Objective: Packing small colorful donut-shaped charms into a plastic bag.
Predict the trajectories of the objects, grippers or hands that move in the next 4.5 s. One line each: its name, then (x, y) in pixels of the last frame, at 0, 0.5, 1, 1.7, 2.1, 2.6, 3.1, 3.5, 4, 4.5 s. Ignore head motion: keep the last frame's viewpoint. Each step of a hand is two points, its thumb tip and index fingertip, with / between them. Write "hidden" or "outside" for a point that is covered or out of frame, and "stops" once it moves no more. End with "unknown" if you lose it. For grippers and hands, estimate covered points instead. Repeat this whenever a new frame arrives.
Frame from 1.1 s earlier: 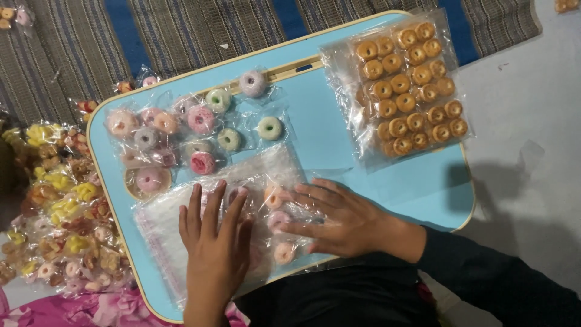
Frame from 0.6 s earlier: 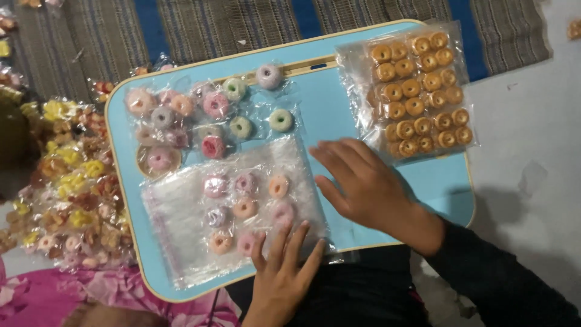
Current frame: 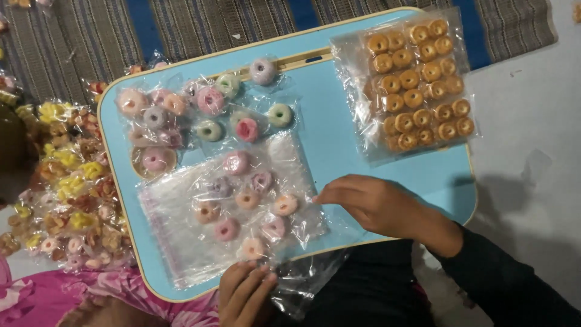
clear plastic bag of pastel donut charms: (251, 209) (251, 208) (249, 207) (251, 207) (251, 209) (255, 212) (251, 223) (257, 224) (276, 215) (281, 208)
left hand: (272, 290)/(274, 276) (259, 305)/(261, 279) (232, 273)/(224, 276) (251, 263)/(236, 245) (250, 267)/(234, 244) (243, 271)/(236, 259) (234, 276)/(230, 262) (201, 243)/(210, 236) (228, 202)/(216, 197) (291, 207)/(272, 168)
right hand: (339, 202)/(317, 200) (322, 212)/(316, 213) (314, 210)/(315, 208) (312, 211)/(313, 203) (318, 219)/(305, 200) (310, 206)/(299, 193) (307, 216)/(300, 216) (311, 188)/(310, 185) (299, 183)/(318, 195) (282, 225)/(288, 168)

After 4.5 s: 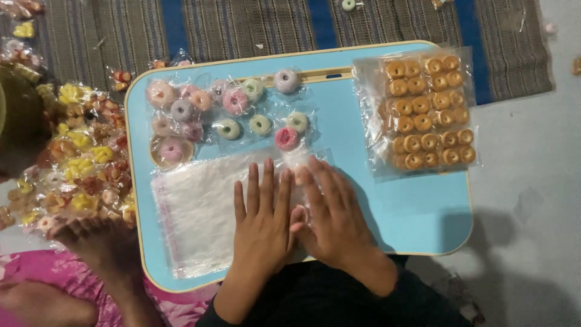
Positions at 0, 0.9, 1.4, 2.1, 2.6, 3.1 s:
left hand: (300, 208)/(288, 170) (298, 205)/(283, 166) (297, 205)/(282, 167) (298, 207)/(284, 167) (285, 203)/(273, 166) (266, 201)/(259, 172)
right hand: (293, 223)/(305, 171) (279, 220)/(288, 166) (279, 216)/(286, 167) (281, 213)/(286, 168) (313, 203)/(313, 166) (312, 211)/(331, 177)

